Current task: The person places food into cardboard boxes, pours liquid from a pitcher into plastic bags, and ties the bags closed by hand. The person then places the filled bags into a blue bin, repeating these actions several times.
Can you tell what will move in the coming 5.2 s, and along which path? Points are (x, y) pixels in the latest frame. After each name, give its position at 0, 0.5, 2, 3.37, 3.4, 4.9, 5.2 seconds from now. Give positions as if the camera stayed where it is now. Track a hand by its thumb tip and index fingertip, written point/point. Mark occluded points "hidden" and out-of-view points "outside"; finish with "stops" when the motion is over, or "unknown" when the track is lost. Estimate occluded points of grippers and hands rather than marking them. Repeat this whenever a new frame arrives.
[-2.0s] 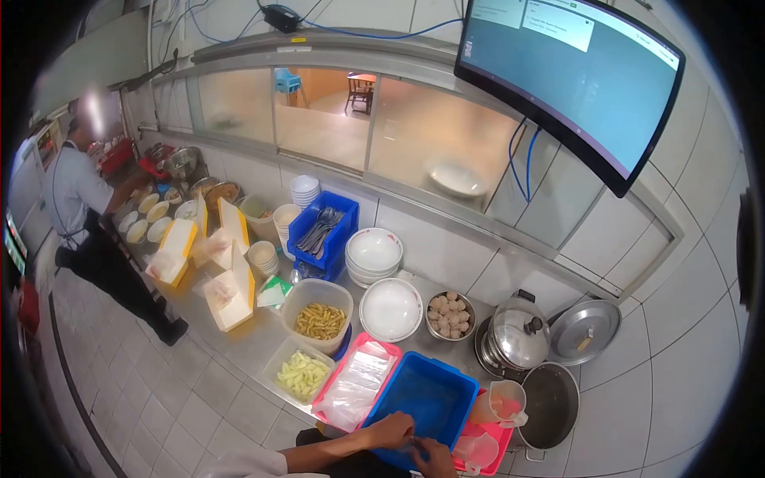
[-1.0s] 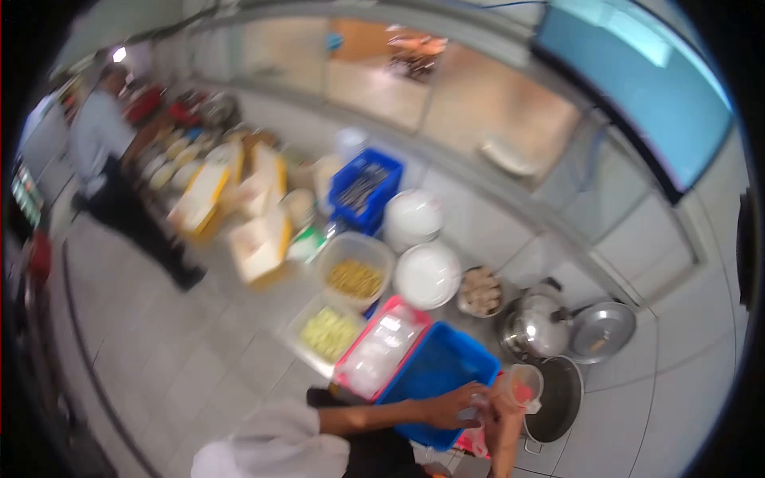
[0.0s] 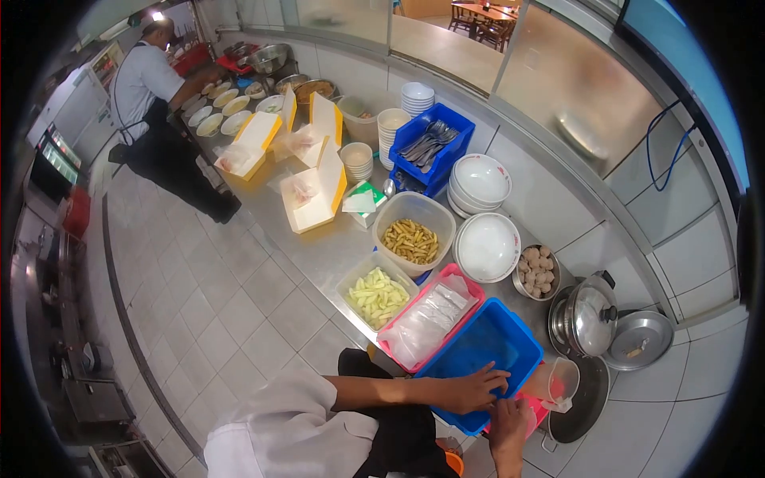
small clear plastic bag: (495, 397) (519, 388) (491, 392) (469, 378) (470, 378) (480, 386) (488, 374)
left hand: (488, 410)/(498, 402) (511, 400)/(516, 391) (482, 399)/(489, 395) (464, 391)/(460, 388) (465, 390)/(461, 387) (473, 381)/(475, 380) (474, 377)/(477, 375)
right hand: (496, 412)/(498, 402) (514, 401)/(513, 398) (498, 403)/(498, 398) (471, 400)/(474, 395) (474, 396)/(477, 391) (471, 389)/(470, 384) (473, 383)/(477, 379)

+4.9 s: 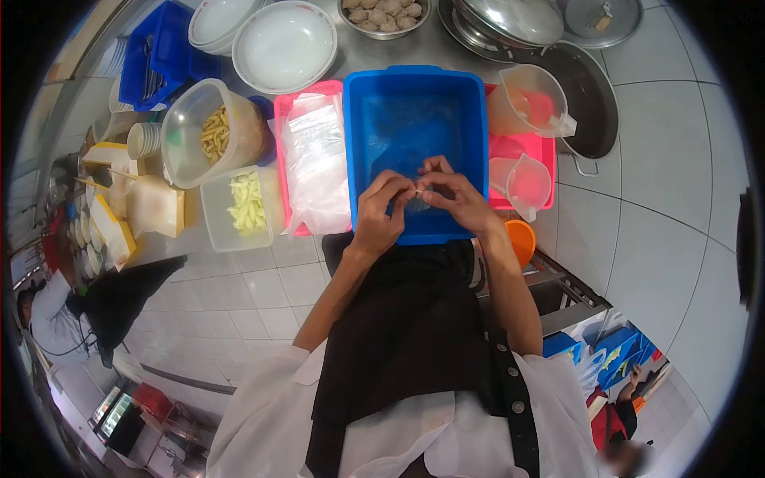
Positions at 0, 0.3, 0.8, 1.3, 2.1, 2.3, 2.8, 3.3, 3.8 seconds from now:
small clear plastic bag: (415, 196) (412, 173) (416, 179) (408, 177) (410, 172) (410, 171) (410, 162) (374, 106) (374, 106)
left hand: (411, 189)/(411, 186) (409, 183)/(409, 179) (410, 173)/(409, 168) (405, 167)/(404, 167) (401, 171)/(402, 174) (405, 169)/(405, 176) (398, 159)/(396, 179) (306, 156)/(300, 146) (296, 152)/(279, 143)
right hand: (419, 198)/(415, 192) (416, 189)/(418, 178) (419, 176)/(421, 170) (414, 176)/(415, 166) (410, 178)/(410, 169) (409, 176)/(406, 166) (406, 169)/(403, 160) (400, 110)/(396, 95) (458, 293)/(452, 272)

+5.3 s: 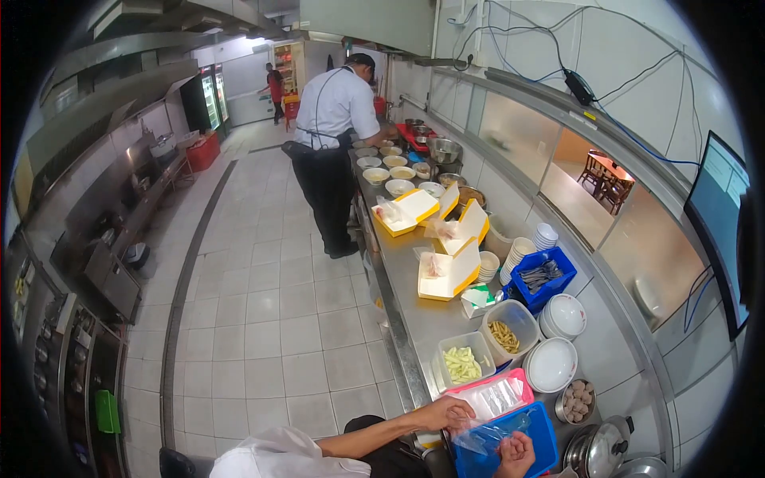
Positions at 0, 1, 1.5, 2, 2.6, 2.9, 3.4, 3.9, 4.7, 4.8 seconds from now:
small clear plastic bag: (480, 440) (459, 446) (492, 438) (519, 463) outside outside outside (492, 468) (480, 473) (480, 470)
left hand: (465, 423)/(471, 414) (463, 433)/(464, 439) (486, 444)/(485, 439) (506, 463)/(508, 462) outside/(501, 477) (493, 471)/(492, 472) (493, 475)/(495, 469) (487, 463)/(489, 461) (482, 470)/(480, 466) (482, 466)/(481, 462)
right hand: (499, 442)/(506, 439) (474, 448)/(471, 449) (489, 455)/(491, 450) (505, 477)/(511, 476) outside outside outside outside outside outside

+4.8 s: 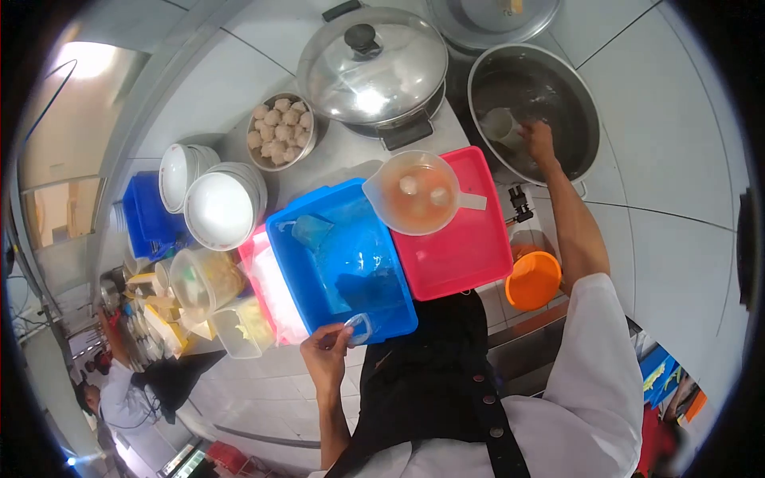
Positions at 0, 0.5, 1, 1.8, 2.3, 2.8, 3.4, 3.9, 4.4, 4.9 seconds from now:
small clear plastic bag: (357, 326) (360, 309) (359, 317) (357, 321) (363, 331) (363, 332) (358, 334) (353, 336) (350, 337) (347, 339)
small clear measuring cup: (503, 128) (576, 166) (428, 365) (385, 364) (381, 366) (378, 366) (375, 370) (370, 374) (366, 378) (363, 379)
left hand: (349, 329)/(345, 327) (345, 314)/(345, 313) (351, 327)/(350, 325) (357, 341)/(355, 338) (361, 340)/(361, 335) (360, 340)/(361, 336) (355, 344)/(357, 340) (353, 351)/(354, 347) (352, 362)/(350, 354) (346, 361)/(345, 356)
right hand: (520, 130)/(519, 124) (605, 211)/(607, 194) (460, 392)/(471, 381) (419, 391)/(423, 384) (413, 390)/(417, 385) (411, 391)/(414, 385) (409, 394)/(410, 387) (404, 397)/(404, 389) (401, 401)/(401, 394) (400, 403)/(398, 397)

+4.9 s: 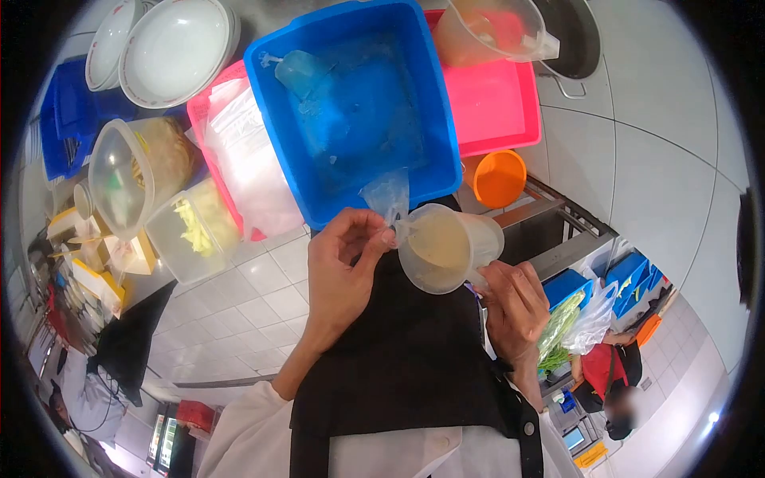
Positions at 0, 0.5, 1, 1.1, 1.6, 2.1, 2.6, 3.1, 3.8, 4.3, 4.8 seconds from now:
small clear plastic bag: (387, 198) (388, 197) (388, 199) (388, 198) (385, 194) (383, 191) (380, 187) (394, 192) (385, 200) (367, 207) (349, 177)
small clear measuring cup: (447, 247) (456, 252) (459, 254) (458, 253) (500, 212) (493, 127) stops
left hand: (389, 233)/(383, 227) (391, 235)/(387, 225) (398, 237)/(397, 233) (400, 238)/(399, 235) (385, 197)/(387, 200) (383, 200)/(385, 200) (391, 222)/(384, 216) (373, 216)/(366, 216) (383, 226)/(368, 230) (365, 197)/(348, 205) (324, 162)/(313, 155)
right hand: (475, 284)/(486, 270) (480, 293)/(492, 276) (481, 294)/(492, 278) (481, 294)/(491, 277) (536, 247)/(536, 236) (511, 168)/(511, 157) (404, 205)/(404, 197) (428, 222)/(425, 211) (425, 216)/(421, 202) (386, 209)/(384, 191) (392, 192)/(391, 179)

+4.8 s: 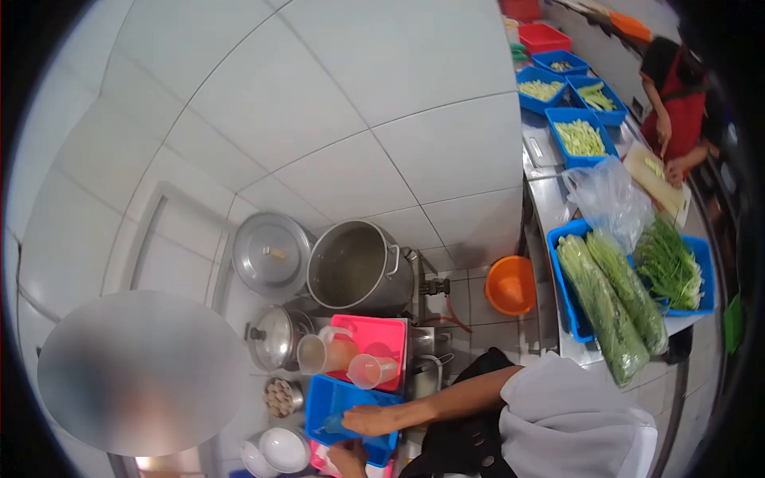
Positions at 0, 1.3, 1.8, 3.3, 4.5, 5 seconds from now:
small clear plastic bag: (356, 439) (295, 413) (332, 426) (351, 431) (370, 430) hidden
left hand: (355, 441)/(351, 443) (319, 420)/(310, 411) (347, 421)/(339, 418) (358, 429)/(357, 426) (378, 435)/(372, 430) (373, 426)/(372, 428)
right hand: (354, 431)/(353, 428) (315, 435)/(296, 435) (327, 428)/(333, 431) (349, 438)/(354, 434) (374, 431)/(377, 426) (373, 428)/(374, 423)

